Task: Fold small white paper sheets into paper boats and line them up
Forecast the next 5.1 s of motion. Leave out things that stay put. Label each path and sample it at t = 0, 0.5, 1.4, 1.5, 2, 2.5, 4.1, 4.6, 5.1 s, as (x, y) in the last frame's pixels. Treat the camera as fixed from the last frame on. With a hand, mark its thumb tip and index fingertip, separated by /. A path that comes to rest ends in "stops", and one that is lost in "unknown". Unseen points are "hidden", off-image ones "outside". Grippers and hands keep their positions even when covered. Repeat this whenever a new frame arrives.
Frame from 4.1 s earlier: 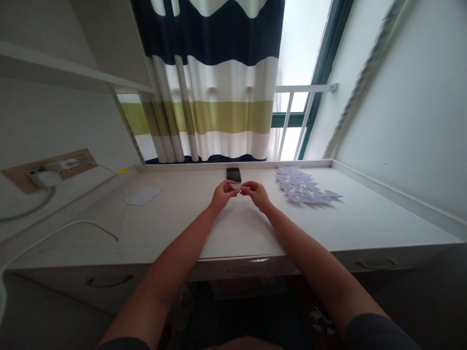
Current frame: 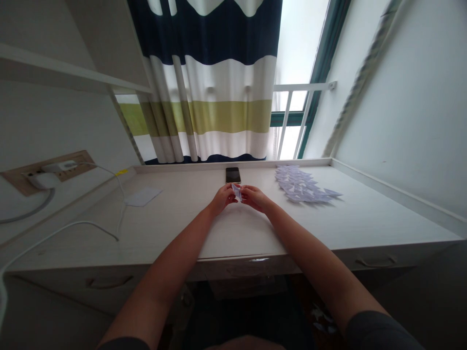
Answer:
small white paper boat: (237, 193) (237, 194) (237, 195) (237, 195) (240, 194) (242, 190) (308, 165) (306, 171) (306, 172)
left hand: (236, 192)/(239, 187) (236, 193)/(241, 188) (235, 193)/(239, 191) (235, 193)/(240, 191) (236, 188)/(240, 191) (237, 186)/(237, 186) (301, 164)/(300, 166) (298, 168)/(297, 169) (299, 168)/(298, 169)
right hand: (240, 190)/(240, 192) (240, 190)/(239, 192) (240, 192)/(240, 194) (240, 192)/(240, 195) (243, 189)/(244, 192) (246, 183)/(246, 187) (313, 167)/(312, 168) (312, 172)/(310, 173) (312, 172)/(311, 175)

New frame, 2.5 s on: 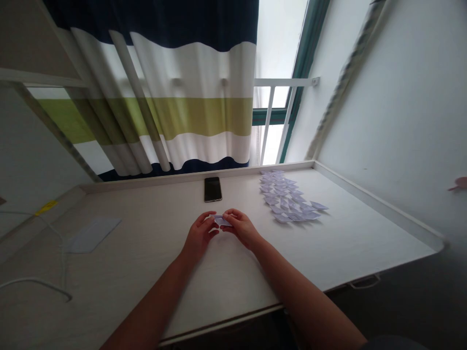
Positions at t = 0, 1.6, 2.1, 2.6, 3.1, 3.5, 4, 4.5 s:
small white paper boat: (221, 222) (292, 172) (290, 178) (291, 178) (289, 174) hidden hidden hidden
left hand: (215, 218)/(215, 214) (286, 171)/(285, 173) (283, 174)/(282, 176) (284, 175)/(283, 175) (281, 166)/(279, 168) (237, 166)/(236, 168) (134, 213)/(138, 217) (110, 233)/(110, 229)
right hand: (225, 215)/(226, 217) (297, 175)/(296, 175) (296, 179)/(295, 180) (297, 179)/(296, 181) (297, 170)/(296, 172) (240, 167)/(239, 168) (140, 215)/(139, 215) (122, 221)/(118, 219)

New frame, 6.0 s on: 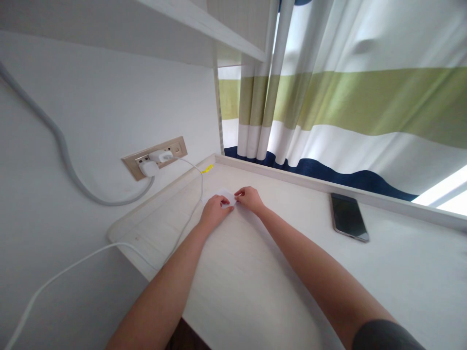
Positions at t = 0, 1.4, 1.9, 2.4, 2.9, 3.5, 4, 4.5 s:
small white paper sheet: (228, 199) (224, 191) (247, 204) (360, 256) outside outside outside outside
left hand: (232, 208)/(229, 205) (213, 188)/(214, 189) (236, 198)/(233, 197) (332, 239)/(320, 236) (390, 316)/(368, 301) (394, 339)/(366, 310) (379, 336)/(388, 325) (382, 333)/(377, 319)
right hand: (237, 198)/(234, 197) (227, 196)/(228, 191) (252, 204)/(254, 207) (357, 250)/(349, 249) (423, 335)/(409, 324) outside/(420, 346) outside/(421, 349) outside

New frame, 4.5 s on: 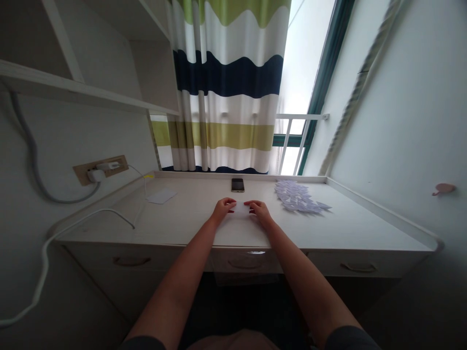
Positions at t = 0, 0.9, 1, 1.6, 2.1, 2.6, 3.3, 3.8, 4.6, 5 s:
left hand: (235, 204)/(236, 203) (239, 205)/(238, 206) (239, 205)/(238, 206) (239, 205)/(239, 208) (239, 204)/(239, 208) (238, 204)/(236, 208) (235, 201)/(233, 207) (238, 204)/(236, 208) (240, 207)/(238, 211) (241, 207)/(238, 212)

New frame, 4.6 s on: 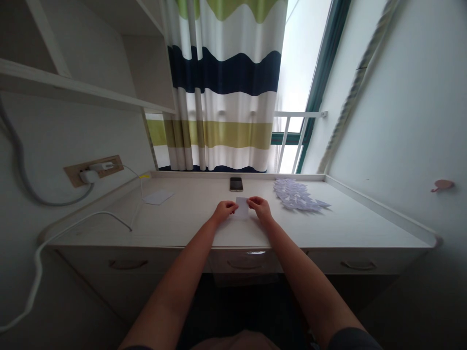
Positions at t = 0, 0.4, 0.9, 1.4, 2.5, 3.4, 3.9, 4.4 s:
left hand: (239, 206)/(236, 211) (239, 207)/(237, 212) (238, 204)/(236, 209) (237, 202)/(237, 201) (239, 207)/(237, 204) stops

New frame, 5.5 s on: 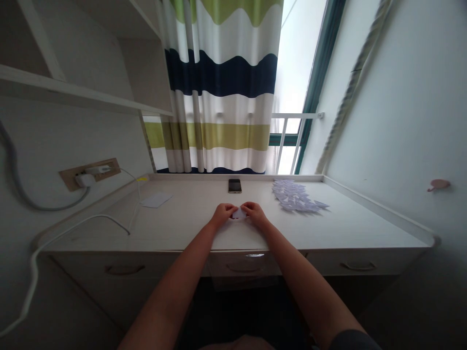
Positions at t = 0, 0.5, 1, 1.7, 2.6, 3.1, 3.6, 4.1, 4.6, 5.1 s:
small white paper sheet: (239, 214) (239, 214) (240, 211) (235, 207) (239, 208) (237, 212) (235, 214) (236, 214) (232, 211) (228, 211)
left hand: (240, 208)/(238, 214) (240, 209)/(240, 214) (237, 206)/(237, 211) (236, 204)/(233, 204) (242, 210)/(240, 206) (237, 209)/(234, 209) (235, 207)/(233, 209) (236, 207)/(234, 209) (234, 204)/(233, 207) (232, 203)/(231, 206)
right hand: (241, 207)/(242, 210) (241, 209)/(242, 211) (243, 204)/(244, 208) (241, 207)/(240, 207) (243, 204)/(242, 206) (241, 206)/(242, 208) (239, 209)/(243, 210) (240, 208)/(243, 209) (241, 209)/(236, 208) (235, 211)/(232, 211)

